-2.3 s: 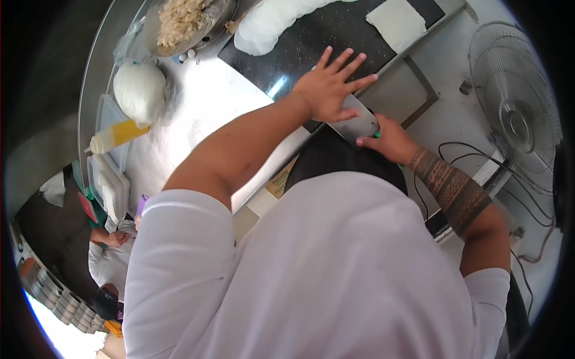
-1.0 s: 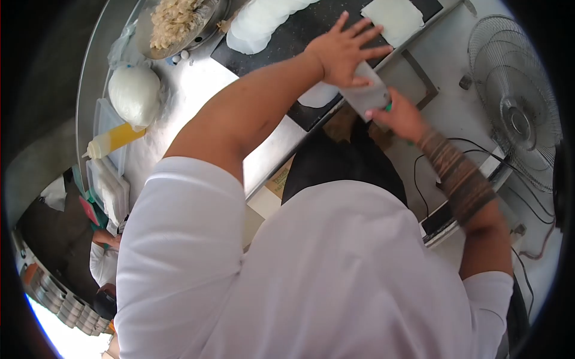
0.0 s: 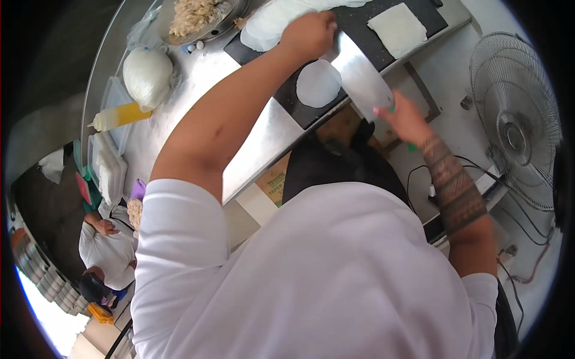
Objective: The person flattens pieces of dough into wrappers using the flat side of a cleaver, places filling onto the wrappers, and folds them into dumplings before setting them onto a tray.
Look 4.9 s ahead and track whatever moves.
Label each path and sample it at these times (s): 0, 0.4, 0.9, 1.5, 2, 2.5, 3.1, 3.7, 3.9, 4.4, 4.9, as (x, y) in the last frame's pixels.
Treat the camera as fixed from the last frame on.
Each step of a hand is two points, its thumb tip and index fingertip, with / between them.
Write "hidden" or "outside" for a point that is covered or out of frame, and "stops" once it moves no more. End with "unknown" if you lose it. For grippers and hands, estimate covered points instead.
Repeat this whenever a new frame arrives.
cleaver with green handle: (363, 79) (381, 71) (353, 113) (362, 100) (205, 139) (199, 143) (373, 104) (410, 40) (397, 63) (345, 122) (340, 78)
white dough wrapper: (318, 83) (314, 90) (390, 1) outside stops
small roll of dough: hidden hidden hidden (209, 139) (200, 150) (195, 153) (207, 134) stops
left hand: (340, 31)/(333, 19) (311, 73)/(305, 63) outside (304, 26)/(297, 18) (209, 144)/(203, 146) (201, 150)/(192, 149) (307, 106)/(310, 98) (371, 119)/(380, 77) (368, 104)/(368, 57) (353, 110)/(363, 75) (344, 60)/(352, 28)
right hand: (375, 110)/(384, 98) (395, 103)/(402, 94) (372, 143)/(382, 130) (381, 136)/(384, 123) (240, 129)/(237, 123) (229, 138)/(226, 131) (373, 140)/(377, 139) (412, 65)/(408, 72) (399, 96)/(401, 98) (356, 144)/(358, 126) (350, 97)/(361, 80)

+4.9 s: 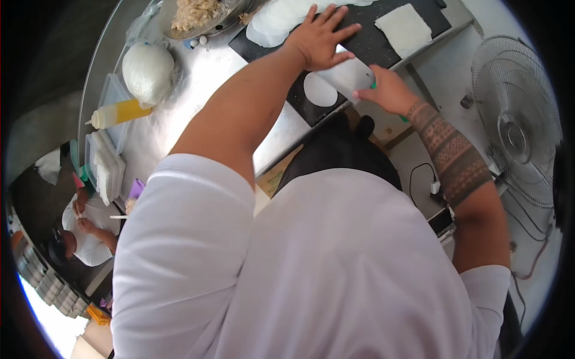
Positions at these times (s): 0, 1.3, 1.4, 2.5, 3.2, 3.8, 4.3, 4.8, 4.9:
cleaver with green handle: (347, 75) (353, 92) (354, 115) (371, 63) (348, 59) (374, 110) (349, 93) (205, 134) (204, 138)
white dough wrapper: (320, 89) (320, 89) (320, 89) (320, 89) (319, 85) outside outside stops
left hand: (351, 57)/(360, 26) (355, 85)/(379, 53) (358, 107)/(384, 78) (370, 33)/outside (312, 78)/(311, 65) outside (274, 81)/(266, 73) (211, 134)/(202, 134) (211, 133)/(202, 133)
right hand: (357, 94)/(367, 78) (354, 118)/(362, 98) (355, 135)/(365, 113) (380, 81)/(392, 72) (363, 94)/(373, 83) (391, 146)/(400, 137) (372, 128)/(375, 112) (243, 123)/(239, 118) (240, 127)/(234, 123)

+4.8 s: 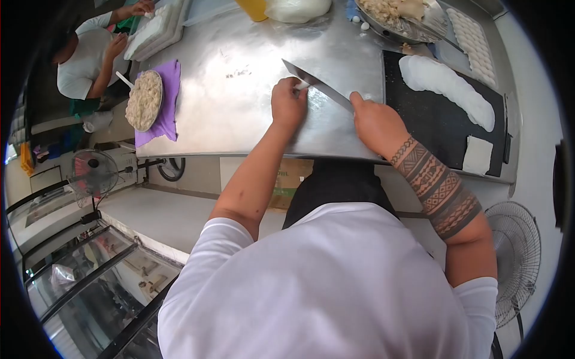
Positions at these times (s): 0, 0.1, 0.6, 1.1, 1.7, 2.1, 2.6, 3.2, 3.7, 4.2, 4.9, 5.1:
cleaver with green handle: (321, 87) (316, 88) (408, 119) (433, 183) (463, 167) (407, 168) (420, 158) (428, 163) (426, 169) (425, 178) (441, 159) (445, 148)
white dough wrapper / dumpling: hidden hidden (355, 104) hidden hidden hidden (448, 150) stops
small roll of dough: (301, 86) (302, 86) (312, 79) stops
left hand: (305, 90)/(298, 82) (305, 89)/(298, 81) (354, 108)/(355, 97) (421, 164)/(428, 147) (437, 187)/(462, 164) (422, 164)/(446, 153) (435, 150)/(456, 143) (439, 159)/(464, 153) (436, 168)/(464, 165) (437, 178)/(463, 178) (455, 151)/(473, 147) (463, 132)/(474, 108)
right hand: (361, 113)/(360, 106) (356, 112)/(353, 105) (403, 160)/(409, 155) (425, 207)/(424, 208) (455, 187)/(453, 189) (409, 191)/(414, 177) (421, 179)/(432, 170) (424, 180)/(435, 173) (420, 185)/(430, 179) (418, 195)/(425, 191) (438, 176)/(446, 169) (447, 170)/(455, 165)

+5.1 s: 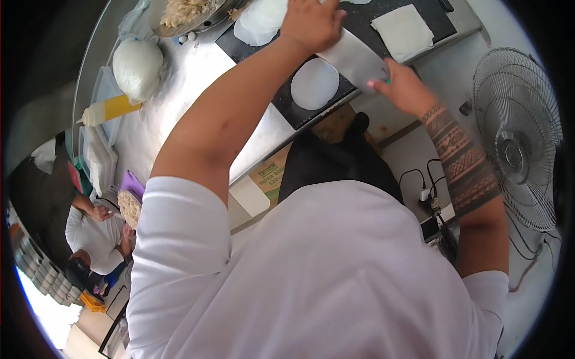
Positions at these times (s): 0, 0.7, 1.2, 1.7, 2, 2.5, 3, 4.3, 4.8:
cleaver with green handle: (354, 60) (323, 82) (316, 76) (283, 72) (278, 73) stops
white dough wrapper / dumpling: (314, 83) (313, 101) (199, 201) (156, 105) (174, 86) (98, 86) (100, 48) (142, 52) (158, 56)
left hand: (351, 27)/outside (297, 83)/(290, 72) (194, 157)/(192, 154) (170, 92)/(176, 81) (213, 105)/(209, 66) (125, 92)/(143, 73) (140, 57)/(141, 49) (160, 58)/(178, 41) (176, 57)/(190, 47)
right hand: (371, 83)/(383, 66) (349, 109)/(356, 96) (370, 83)/(367, 68) (333, 63)/(324, 48) outside outside outside outside outside

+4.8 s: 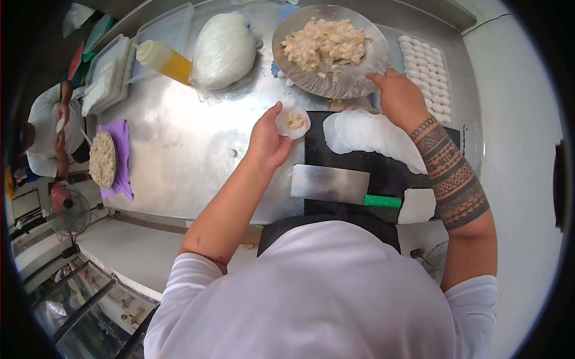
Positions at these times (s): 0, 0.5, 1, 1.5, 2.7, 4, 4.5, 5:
white dough wrapper / dumpling: (293, 120) (311, 113) (328, 110) (318, 116) (285, 247) (297, 316) (244, 286) (232, 291)
metal filling knife: (358, 79) (363, 84) (361, 92) (369, 112) (364, 89) stops
left hand: (278, 103)/(292, 103) (298, 94)/(310, 96) (312, 90)/(325, 89) (293, 97)/(323, 98) (317, 270)/(293, 217) (321, 323)/(309, 299) (260, 308)/(251, 262) (235, 312)/(228, 261)
right hand: (385, 88)/(370, 77) (402, 96)/(389, 88) (403, 105)/(387, 95) (419, 137)/(400, 120) (320, 299)/(312, 270) (334, 317)/(335, 310) (280, 286)/(281, 281) (266, 285)/(268, 276)

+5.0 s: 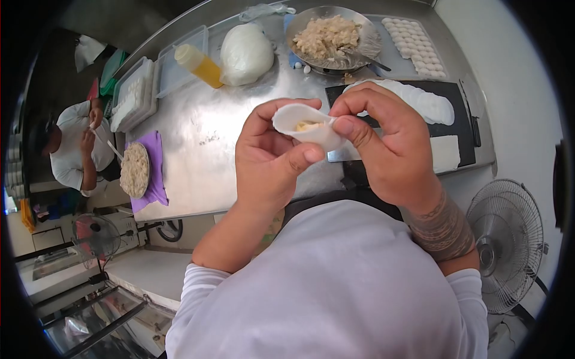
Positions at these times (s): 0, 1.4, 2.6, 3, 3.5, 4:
white dough wrapper / dumpling: (308, 127) (470, 108) (412, 64) (408, 58) stops
left hand: (314, 145)/(301, 104) (465, 114)/(455, 96) (413, 69)/(408, 58) (409, 63)/(405, 52) (418, 75)/(412, 47) (386, 151)/(386, 134)
right hand: (337, 125)/(337, 117) (482, 105)/(479, 101) (470, 163)/(468, 169) (474, 171)/(473, 181) (464, 143)/(464, 145) (431, 104)/(439, 105)

